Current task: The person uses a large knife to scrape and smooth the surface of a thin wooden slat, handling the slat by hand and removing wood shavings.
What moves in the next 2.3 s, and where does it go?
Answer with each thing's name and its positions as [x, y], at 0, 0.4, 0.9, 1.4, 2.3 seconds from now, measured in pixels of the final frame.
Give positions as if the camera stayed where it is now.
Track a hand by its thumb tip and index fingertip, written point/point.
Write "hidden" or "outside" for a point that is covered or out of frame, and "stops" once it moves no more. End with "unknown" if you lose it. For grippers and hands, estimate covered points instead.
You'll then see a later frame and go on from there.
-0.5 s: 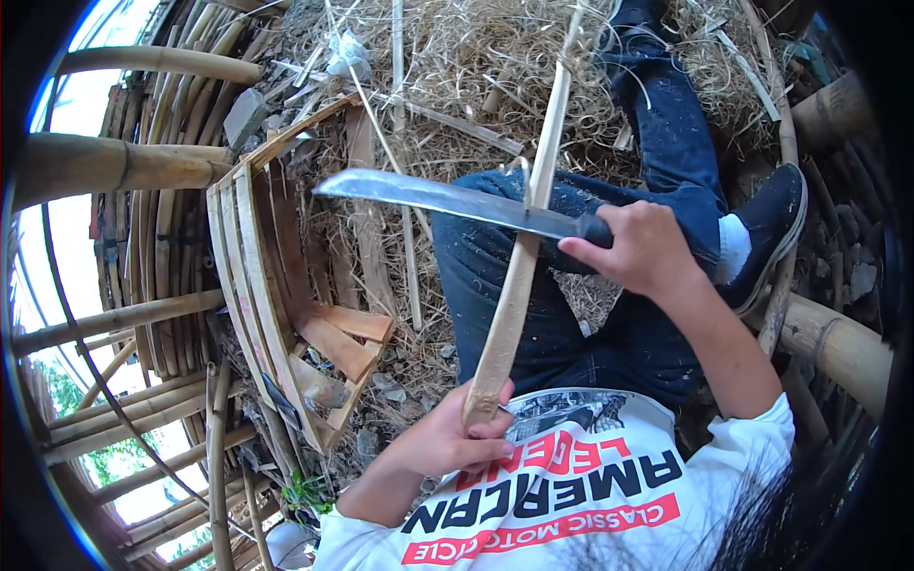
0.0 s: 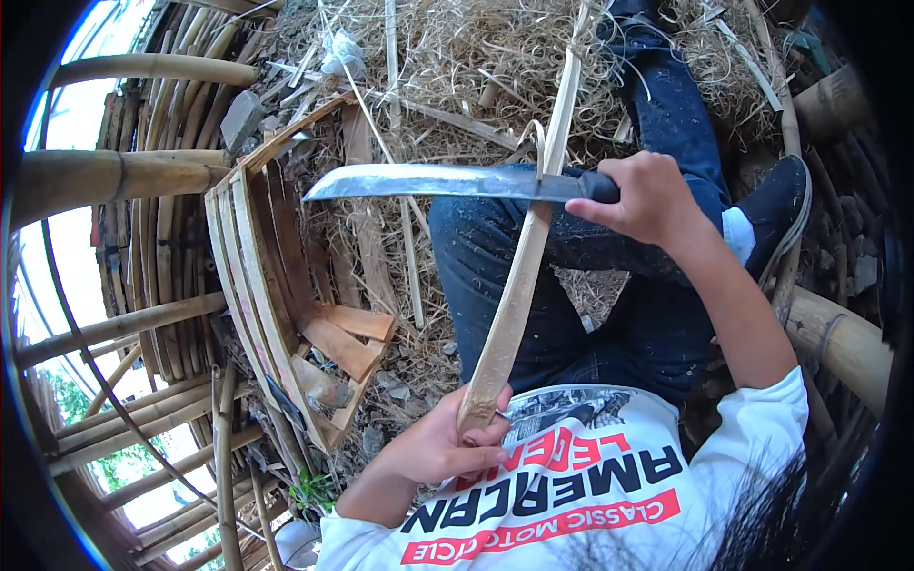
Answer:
large knife with black handle: [464, 181] [443, 221] [468, 187] [486, 126] [456, 172]
long pale wooden slat: [533, 238] [517, 240] [518, 222] [512, 208] [517, 210]
left hand: [508, 456]/[503, 408] [495, 451]/[493, 404] [498, 441]/[496, 391] [494, 434]/[491, 385] [487, 450]/[485, 398]
right hand: [566, 209]/[614, 200] [558, 237]/[604, 212] [567, 231]/[612, 214] [561, 166]/[601, 166] [561, 187]/[598, 166]

